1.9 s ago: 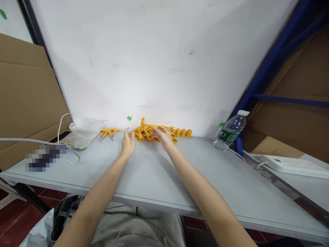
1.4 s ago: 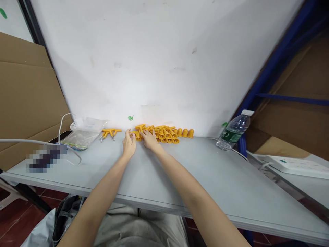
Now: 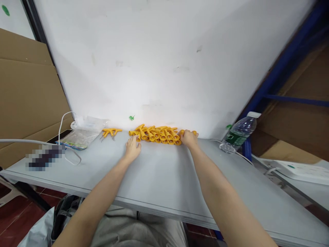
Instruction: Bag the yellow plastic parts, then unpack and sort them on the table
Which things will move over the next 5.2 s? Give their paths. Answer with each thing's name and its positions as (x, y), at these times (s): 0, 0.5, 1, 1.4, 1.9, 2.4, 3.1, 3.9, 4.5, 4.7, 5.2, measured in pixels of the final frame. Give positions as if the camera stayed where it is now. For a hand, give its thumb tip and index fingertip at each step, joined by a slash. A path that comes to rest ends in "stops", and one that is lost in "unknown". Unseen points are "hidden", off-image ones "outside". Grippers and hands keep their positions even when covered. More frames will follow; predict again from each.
yellow plastic sleeve: hidden hidden (188, 145) (188, 145) (188, 145) (187, 145) (172, 134) (152, 145) (152, 143) (152, 143) (153, 139)
yellow T-handle corkscrew: (117, 132) (117, 132) (117, 132) (116, 131) (118, 130) (117, 125) (121, 138) (134, 138) (139, 140) stops
left hand: (139, 143)/(139, 137) (139, 144)/(141, 139) (126, 137)/(126, 133) (116, 137)/(118, 133) (116, 133)/(117, 131) (117, 126)/(113, 125) (131, 132)/(128, 134) (129, 132)/(136, 134) (140, 142)/(136, 134) (140, 142)/(135, 131) (141, 144)/(141, 133)

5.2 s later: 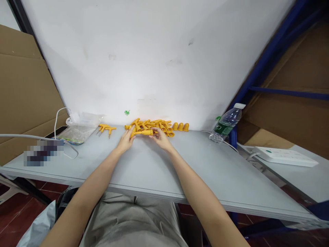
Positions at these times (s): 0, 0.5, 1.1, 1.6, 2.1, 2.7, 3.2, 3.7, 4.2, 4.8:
yellow plastic sleeve: (148, 132) (149, 134) (149, 133) (147, 131) (146, 132) (146, 133) (147, 133) (145, 132) (149, 122) hidden
yellow T-handle corkscrew: (135, 133) (136, 134) (137, 133) (135, 133) (134, 132) (135, 133) (135, 133) (134, 132) (143, 116) hidden
left hand: (137, 137)/(136, 127) (138, 137)/(138, 127) (135, 136)/(137, 126) (136, 135)/(135, 126) (137, 134)/(136, 126) (137, 135)/(136, 127) (137, 135)/(137, 127) (134, 133)/(134, 126) (129, 129)/(127, 123) (130, 132)/(130, 126)
right hand: (148, 135)/(149, 129) (153, 127)/(155, 138) (151, 127)/(155, 138) (150, 134)/(149, 126) (150, 132)/(149, 129) (149, 129)/(152, 135) (150, 127)/(153, 135) (147, 127)/(144, 131) (145, 120)/(146, 118) (151, 121)/(151, 118)

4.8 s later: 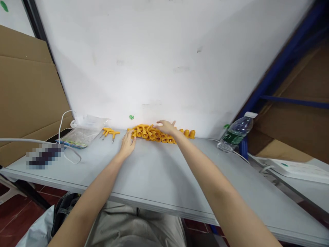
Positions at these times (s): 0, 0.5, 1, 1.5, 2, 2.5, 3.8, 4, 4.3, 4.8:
yellow plastic sleeve: (181, 132) (181, 133) (182, 134) (182, 134) (182, 135) (182, 135) (183, 139) (186, 139) (190, 140) (186, 135)
left hand: (134, 137)/(134, 131) (135, 138)/(136, 132) (136, 138)/(136, 132) (136, 139)/(136, 131) (136, 139)/(136, 132) (135, 140)/(136, 133) (122, 141)/(122, 135) (121, 144)/(122, 140) (116, 138)/(118, 133) (115, 141)/(118, 137)
right hand: (156, 126)/(156, 124) (180, 139)/(178, 130) (182, 136)/(181, 134) (182, 138)/(179, 136) (182, 138)/(181, 138) (182, 139)/(179, 136) (181, 138)/(180, 138) (181, 141)/(182, 139) (183, 144)/(184, 141) (180, 135)/(186, 129)

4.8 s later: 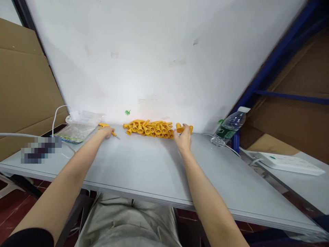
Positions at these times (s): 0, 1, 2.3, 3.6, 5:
yellow plastic sleeve: (180, 130) (150, 133) (153, 132) (152, 133) (150, 134)
yellow T-handle corkscrew: (113, 133) (129, 133) (132, 134) (136, 134) (136, 135)
left hand: (112, 136)/(115, 132) (126, 136)/(129, 131) (130, 138)/(133, 131) (139, 137)/(138, 132) (140, 137)/(138, 132)
right hand: (175, 130)/(180, 124) (153, 136)/(152, 129) (156, 135)/(155, 128) (154, 128)/(158, 139) (153, 127)/(155, 137)

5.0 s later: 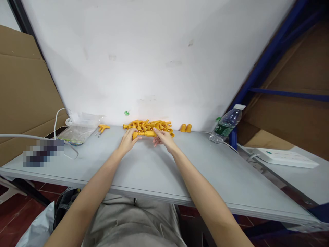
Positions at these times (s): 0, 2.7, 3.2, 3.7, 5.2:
yellow plastic sleeve: (183, 128) (183, 128) (183, 128) (181, 127) (157, 126)
yellow T-handle corkscrew: (105, 128) (105, 128) (105, 128) (104, 127) (129, 129)
left hand: (140, 137)/(138, 132) (61, 144)/(50, 141) (81, 130)/(81, 125) (104, 135)/(106, 131) (127, 131)/(130, 126)
right hand: (152, 127)/(155, 136) (186, 132)/(184, 128) unknown

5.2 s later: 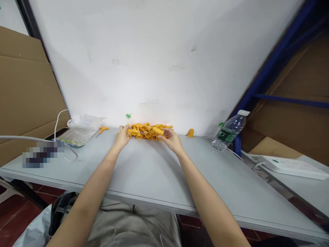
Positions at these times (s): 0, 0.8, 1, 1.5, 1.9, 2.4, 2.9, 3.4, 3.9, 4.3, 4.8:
yellow plastic sleeve: (159, 131) (150, 137) (149, 138) (150, 139) (152, 140) (152, 139) (153, 139) (151, 138) stops
yellow T-handle corkscrew: (130, 132) (129, 135) (132, 136) (135, 138) stops
left hand: (127, 134)/(131, 129) (126, 138)/(130, 133) (130, 138)/(133, 134) (134, 139)/(137, 135) (135, 139)/(138, 135) (136, 139)/(138, 134) stops
right hand: (157, 135)/(161, 130) (151, 141)/(151, 134) (151, 142)/(150, 135) (152, 137)/(152, 141) (155, 131)/(157, 144) (157, 130)/(155, 146) (156, 129)/(156, 143) (154, 134)/(156, 139) (153, 138)/(152, 132) (153, 136)/(153, 136) (152, 138)/(151, 134)

